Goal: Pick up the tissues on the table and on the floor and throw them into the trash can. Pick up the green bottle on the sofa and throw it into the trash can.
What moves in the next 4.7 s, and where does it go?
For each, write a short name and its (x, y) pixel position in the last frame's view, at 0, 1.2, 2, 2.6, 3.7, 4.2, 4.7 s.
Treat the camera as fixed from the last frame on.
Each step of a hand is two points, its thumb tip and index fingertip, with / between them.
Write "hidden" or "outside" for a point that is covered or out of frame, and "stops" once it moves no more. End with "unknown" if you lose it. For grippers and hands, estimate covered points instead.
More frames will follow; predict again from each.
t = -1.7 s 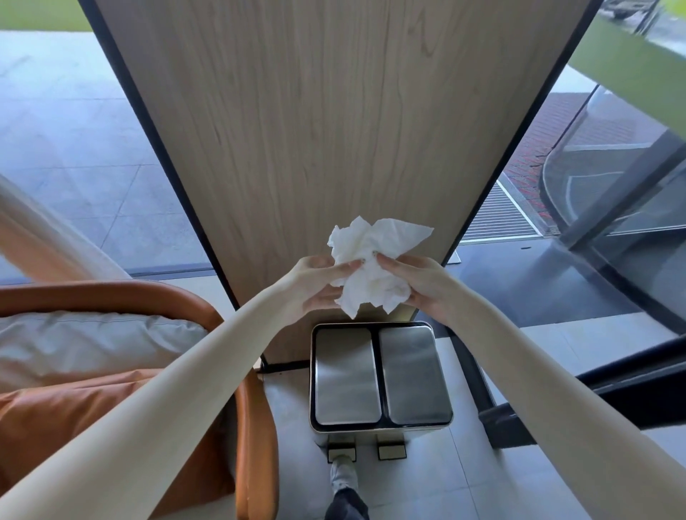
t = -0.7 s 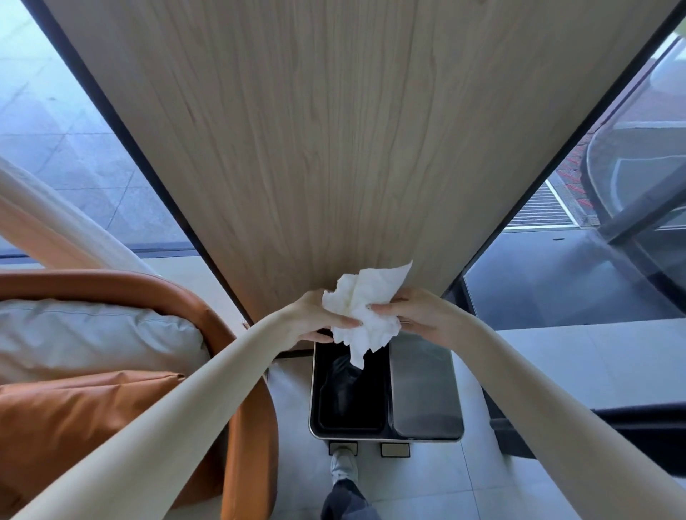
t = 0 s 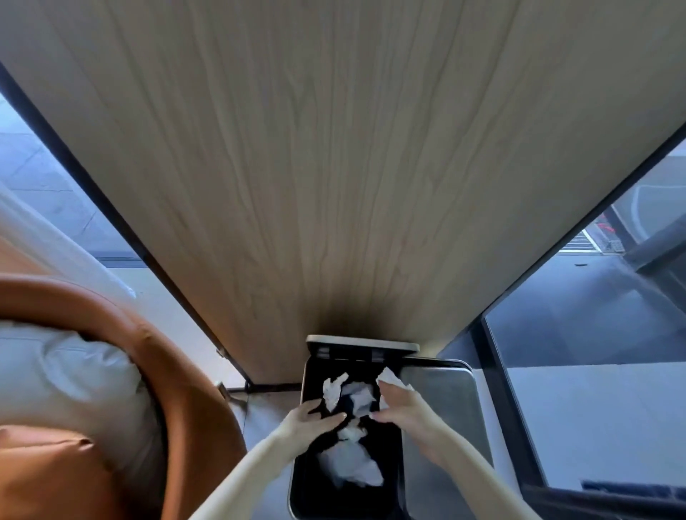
crumpled white tissues: (356, 413) (388, 438) (385, 394) (346, 422) outside hidden hidden
left hand: (349, 416)/(326, 402) (270, 411)/(274, 398) (346, 403)/(348, 404) (339, 392)/(342, 395) outside/(82, 356) unknown
right hand: (374, 417)/(374, 390) (420, 440)/(406, 407) (370, 421)/(376, 408) (344, 422)/(343, 422) (9, 445)/(94, 378) unknown

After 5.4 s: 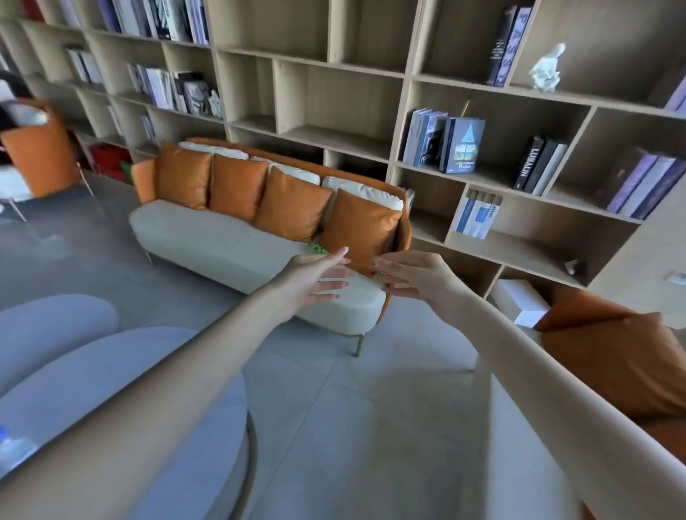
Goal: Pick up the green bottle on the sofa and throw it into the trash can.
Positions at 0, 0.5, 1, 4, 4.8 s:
green-label plastic bottle: (317, 249) (317, 249) (317, 249) (571, 145) hidden
left hand: (346, 249)/(348, 262) (327, 182)/(328, 196) (300, 173)/(302, 184) unknown
right hand: (377, 261)/(375, 260) (346, 194)/(346, 199) (319, 185)/(318, 187) (533, 162)/(561, 156) unknown

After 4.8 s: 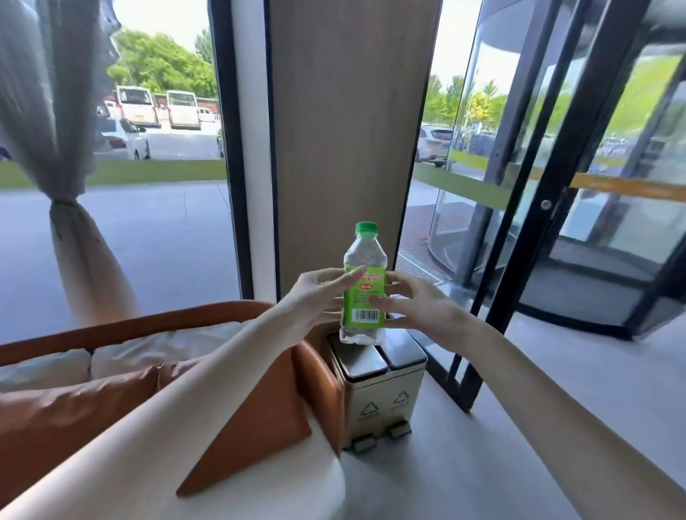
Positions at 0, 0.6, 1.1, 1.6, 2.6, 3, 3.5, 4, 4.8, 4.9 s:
green-label plastic bottle: (364, 287) (424, 262) (415, 266) (382, 266) (377, 254) (377, 273) (370, 274) (370, 284) hidden hidden
left hand: (367, 273)/(365, 276) (428, 251)/(427, 256) (417, 254)/(413, 260) (381, 260)/(377, 269) (378, 246)/(375, 251) (379, 264)/(375, 265) (371, 265)/(367, 266) (368, 267)/(358, 276) (340, 235)/(336, 242) (329, 228)/(324, 235)
right hand: (372, 298)/(369, 280) (434, 266)/(428, 257) (424, 265)/(415, 261) (390, 258)/(386, 262) (382, 250)/(376, 250) (380, 269)/(375, 268) (372, 268)/(367, 268) (372, 272)/(372, 274) (344, 236)/(340, 241) (333, 228)/(326, 233)

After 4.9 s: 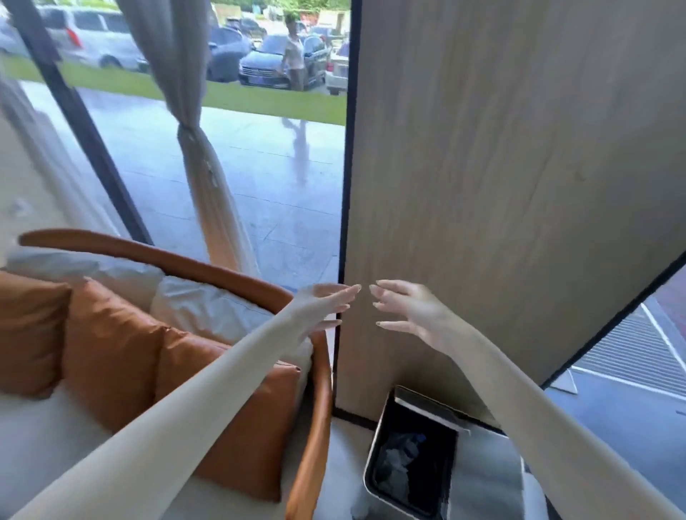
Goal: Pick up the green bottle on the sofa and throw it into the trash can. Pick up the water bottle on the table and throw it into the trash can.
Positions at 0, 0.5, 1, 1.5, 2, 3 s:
left hand: (359, 287)/(357, 291) (1, 448)/(10, 440) unknown
right hand: (373, 289)/(379, 282) (13, 407)/(18, 398) unknown

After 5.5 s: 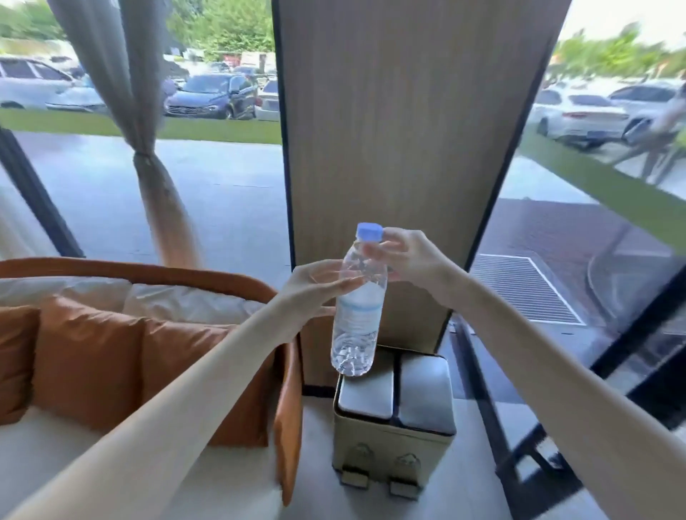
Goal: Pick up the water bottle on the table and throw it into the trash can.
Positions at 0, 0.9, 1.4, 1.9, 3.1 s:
clear water bottle with blue cap: (359, 303) (376, 251) (377, 258) (376, 256) (361, 321)
left hand: (373, 279)/(371, 267) (379, 233)/(381, 229) (379, 243)/(382, 240) (379, 244)/(382, 239) (374, 296)/(375, 290)
right hand: (361, 246)/(360, 248) (377, 208)/(377, 211) (377, 220)/(378, 223) (378, 224)/(377, 224) (375, 288)/(377, 282)

